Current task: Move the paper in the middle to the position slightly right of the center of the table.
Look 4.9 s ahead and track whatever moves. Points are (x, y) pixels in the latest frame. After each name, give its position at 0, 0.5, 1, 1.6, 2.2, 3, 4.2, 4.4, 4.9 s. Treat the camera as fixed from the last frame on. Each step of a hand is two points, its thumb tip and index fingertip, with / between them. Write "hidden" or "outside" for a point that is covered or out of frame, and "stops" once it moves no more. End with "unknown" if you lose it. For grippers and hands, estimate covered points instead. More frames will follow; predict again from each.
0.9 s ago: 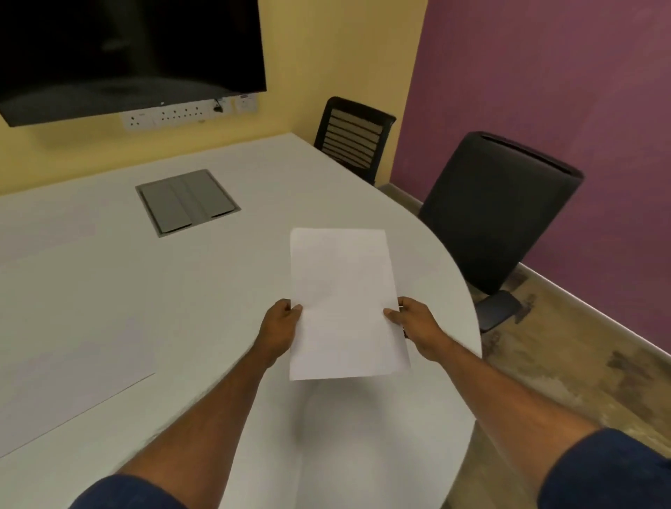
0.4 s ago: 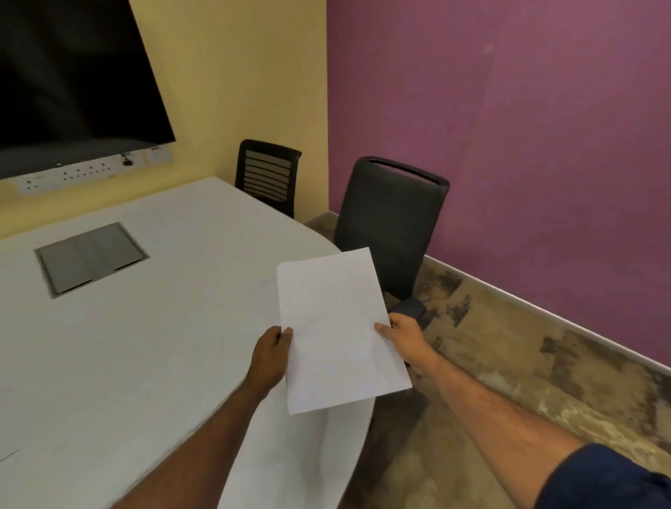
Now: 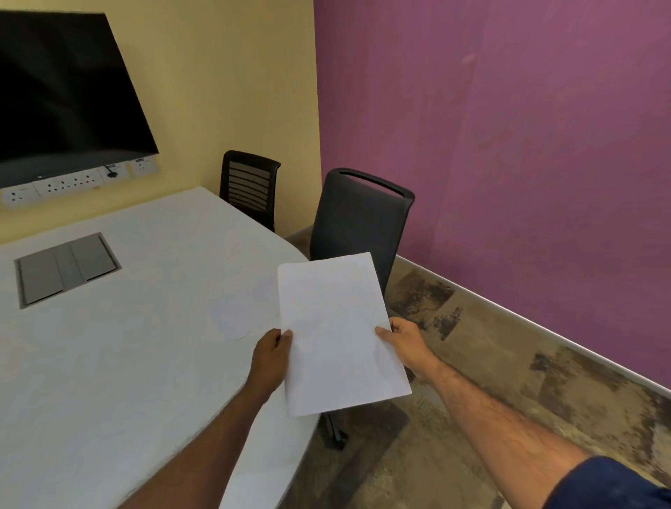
white sheet of paper: (335, 333) (359, 268) (373, 222) (378, 190) (355, 174) (335, 157) (251, 171) (236, 171) (206, 186)
left hand: (288, 331)/(283, 349) (319, 268)/(319, 286) (342, 222)/(341, 237) (355, 197)/(362, 206) (340, 180)/(348, 187) (329, 159)/(335, 163) (255, 179)/(258, 178) (241, 180)/(245, 180) (210, 194)/(212, 196)
right hand: (376, 326)/(375, 331) (392, 257)/(392, 261) (397, 213)/(397, 218) (390, 174)/(390, 180) (360, 161)/(361, 165) (334, 148)/(334, 152) (247, 159)/(250, 163) (232, 160)/(234, 163) (212, 177)/(212, 178)

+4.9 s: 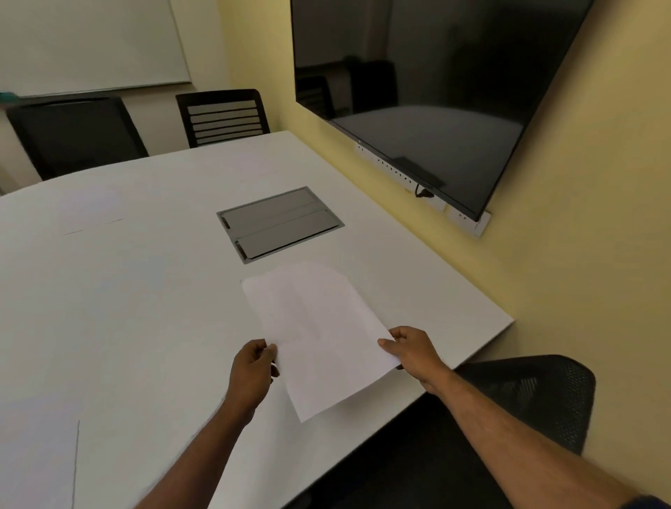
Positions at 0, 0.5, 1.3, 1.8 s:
left hand: (270, 347)/(277, 352) (289, 336)/(289, 347) (314, 365)/(296, 336) (314, 366)/(296, 333)
right hand: (380, 341)/(381, 341) (374, 327)/(375, 331) (377, 340)/(386, 336) (363, 357)/(376, 327)

